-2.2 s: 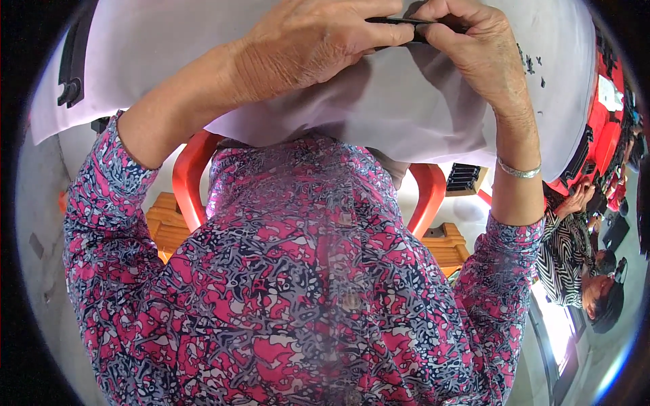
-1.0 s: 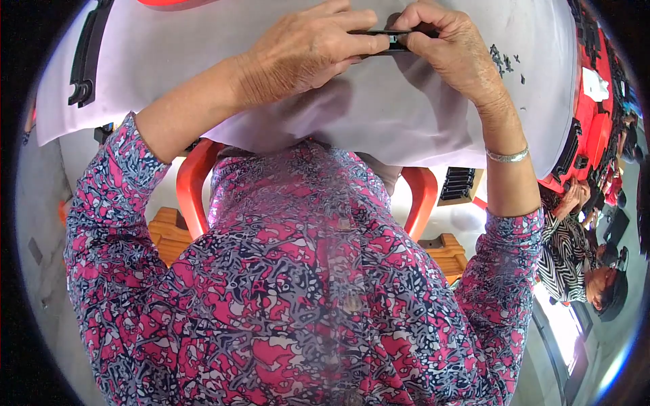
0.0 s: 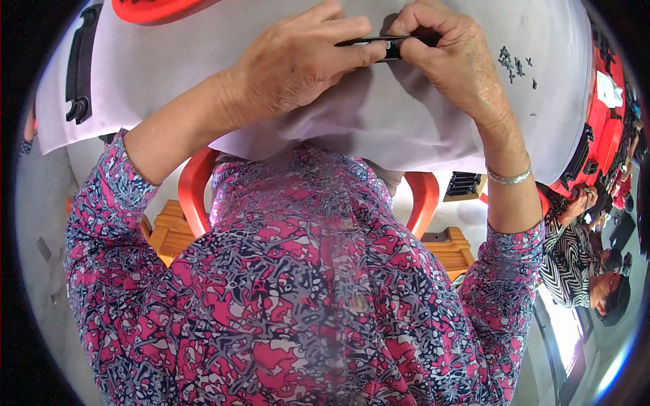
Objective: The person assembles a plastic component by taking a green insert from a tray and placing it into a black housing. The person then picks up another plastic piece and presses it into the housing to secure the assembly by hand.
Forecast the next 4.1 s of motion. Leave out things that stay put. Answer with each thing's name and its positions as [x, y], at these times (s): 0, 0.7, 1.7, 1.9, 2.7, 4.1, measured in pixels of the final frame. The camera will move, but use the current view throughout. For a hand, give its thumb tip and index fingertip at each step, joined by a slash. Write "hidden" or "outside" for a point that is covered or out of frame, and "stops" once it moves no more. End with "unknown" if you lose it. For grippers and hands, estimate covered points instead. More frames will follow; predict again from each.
long black plastic housing with green insert: [378, 49] [392, 22] [392, 21] [393, 22] [391, 20] [398, 16]
left hand: [361, 53]/[393, 53] [370, 36]/[406, 6] [345, 40]/[357, 2] [349, 45]/[358, 4] [352, 45]/outside [378, 7]/outside
right hand: [402, 45]/[401, 42] [444, 9]/[441, 6] [438, 20]/[424, 19] [453, 22]/[452, 18] outside outside/[471, 26]

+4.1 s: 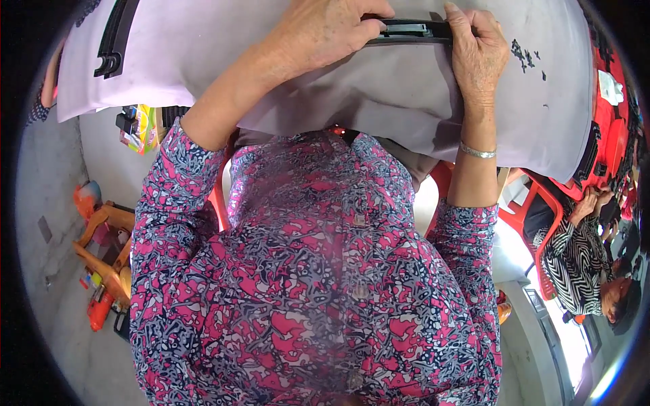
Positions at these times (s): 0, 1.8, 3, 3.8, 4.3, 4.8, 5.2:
long black plastic housing with green insert: [400, 31] [389, 30] [377, 43] [380, 40] [388, 37] [396, 39] [396, 41]
left hand: [380, 25]/[384, 17] [376, 17]/[377, 15] [365, 33]/[365, 30] [370, 29]/[379, 27] [375, 27]/[385, 26] [378, 26]/[389, 27] [379, 27]/[384, 31]
right hand: [450, 8]/[468, 36] [417, 28]/[422, 26] [395, 41]/[404, 44] [394, 36]/[404, 39] [410, 37]/[404, 34] [447, 38]/[441, 35] [435, 45]/[430, 42]

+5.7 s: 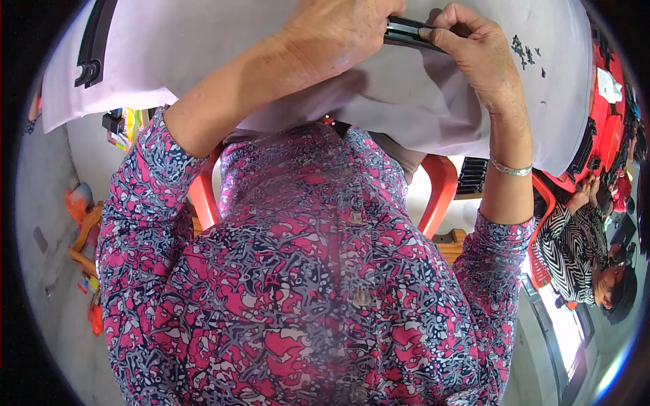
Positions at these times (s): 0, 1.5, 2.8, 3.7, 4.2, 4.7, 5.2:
long black plastic housing with green insert: [394, 31] [411, 31] [409, 33] [403, 37] [408, 35] [406, 36] [401, 41]
left hand: [377, 19]/[378, 20] [409, 21]/[416, 19] [414, 20]/[416, 22] [412, 21]/[407, 21] [412, 21]/[401, 19] [411, 23]/[404, 20] [412, 26]/[406, 24]
right hand: [455, 45]/[475, 53] [458, 42]/[473, 49] [432, 31]/[437, 34] [433, 36]/[435, 39] [436, 32]/[436, 36] [438, 36]/[434, 31] [432, 37]/[437, 38]

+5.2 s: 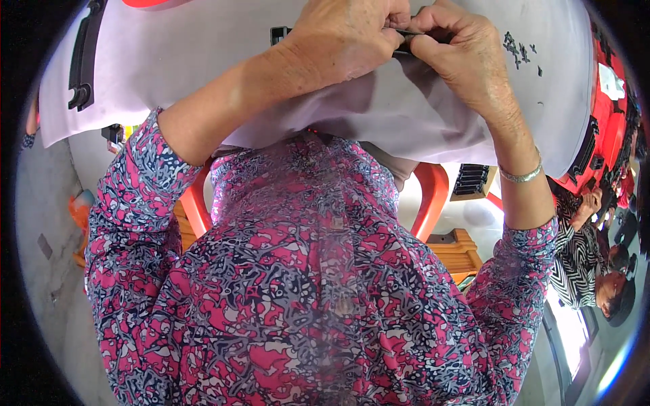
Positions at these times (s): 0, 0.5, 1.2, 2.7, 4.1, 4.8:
long black plastic housing with green insert: [382, 44] [376, 50] [386, 37] [391, 36] [400, 22] [385, 22]
left hand: [392, 28]/[387, 25] [384, 35]/[385, 32] [384, 23]/[382, 19] [391, 26]/[390, 23] [390, 12]/[398, 4] [351, 31]/[362, 8]
right hand: [416, 38]/[420, 38] [411, 43]/[419, 42] [410, 34]/[417, 36] [418, 34]/[419, 37] [463, 31]/[459, 20] [406, 48]/[406, 23]

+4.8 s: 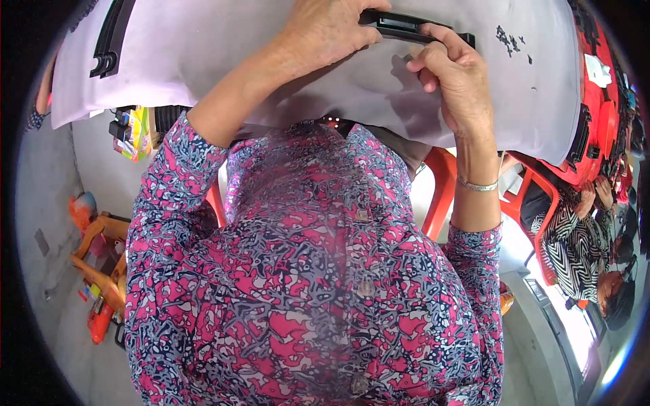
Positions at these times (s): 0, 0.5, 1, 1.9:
long black plastic housing with green insert: [398, 26] [379, 23] [382, 25] [359, 14]
left hand: [369, 33]/[379, 13] [368, 29]/[379, 13] [378, 27]/[384, 11] [322, 38]/outside
right hand: [416, 47]/[415, 28] [411, 43]/[393, 12] [398, 41]/[393, 31] [462, 9]/outside

